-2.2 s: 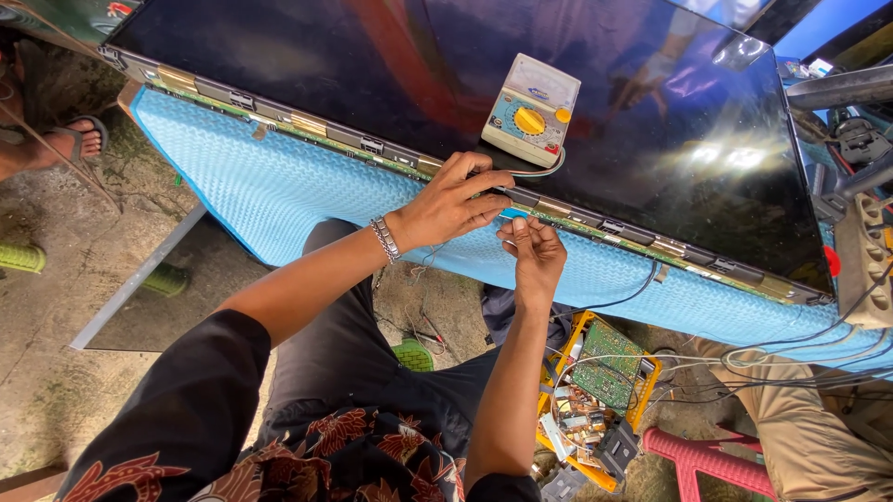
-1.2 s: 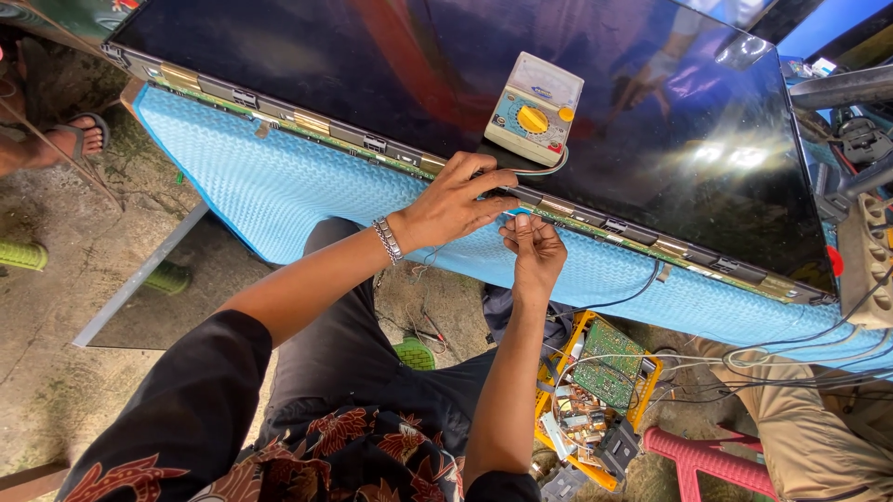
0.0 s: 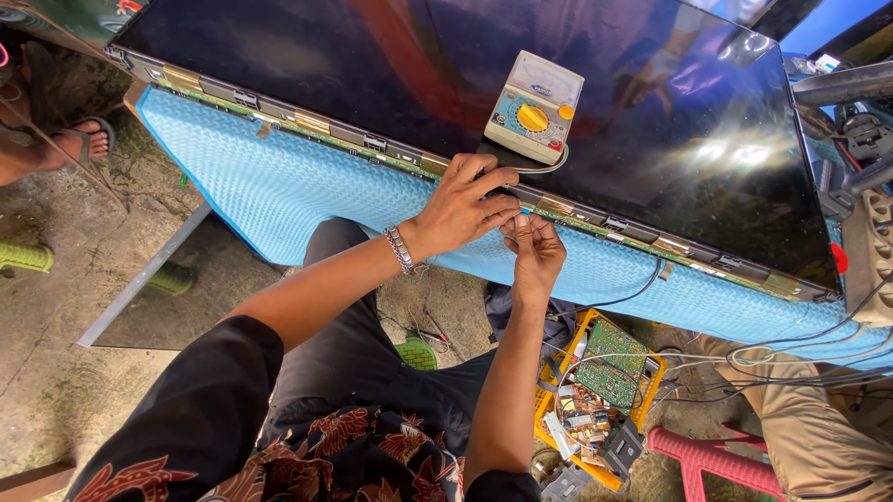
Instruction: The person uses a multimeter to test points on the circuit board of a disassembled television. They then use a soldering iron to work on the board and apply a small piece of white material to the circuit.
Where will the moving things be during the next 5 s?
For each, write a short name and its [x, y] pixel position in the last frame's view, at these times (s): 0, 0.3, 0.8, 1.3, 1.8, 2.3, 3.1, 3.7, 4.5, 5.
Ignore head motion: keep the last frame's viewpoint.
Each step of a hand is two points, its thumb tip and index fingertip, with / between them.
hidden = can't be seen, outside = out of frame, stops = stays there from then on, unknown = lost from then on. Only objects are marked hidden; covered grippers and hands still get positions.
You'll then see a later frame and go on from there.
left hand: [518, 203]/[510, 206] [517, 202]/[509, 207] [518, 202]/[507, 208] [523, 198]/[506, 206] [516, 204]/[506, 208] [522, 200]/[510, 205] [496, 198]/[507, 198] [514, 212]/[513, 209] stops

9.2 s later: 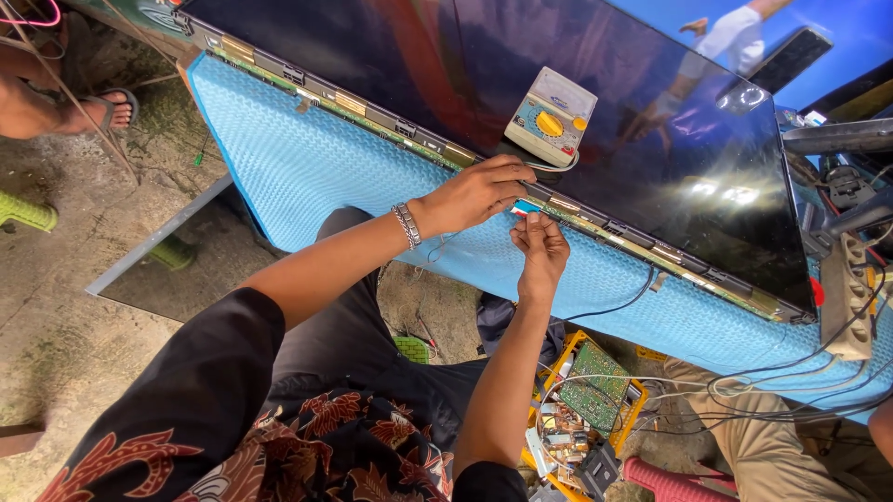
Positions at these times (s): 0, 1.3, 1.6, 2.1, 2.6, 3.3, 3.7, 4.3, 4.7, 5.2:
white ribbon cable with blue tip: [526, 209] [527, 213] [518, 214] [509, 216] [508, 213] [509, 216] [513, 213] [521, 230] [521, 219] [526, 214]
left hand: [522, 195]/[518, 198] [517, 196]/[515, 196] [517, 199]/[514, 198] [487, 222]/[497, 214] [496, 219]/[497, 208] [498, 223]/[496, 211] [505, 220]/[503, 211] [529, 201]/[529, 199] [533, 200]/[525, 201] [526, 201]/[522, 204]
right hand: [534, 216]/[525, 220] [532, 222]/[541, 224] [524, 217]/[519, 215] [514, 230]/[516, 216] [511, 232]/[511, 217] [514, 238]/[523, 228] [518, 233]/[523, 217] [531, 238]/[524, 230] [529, 226]/[519, 225] [533, 217]/[527, 221]

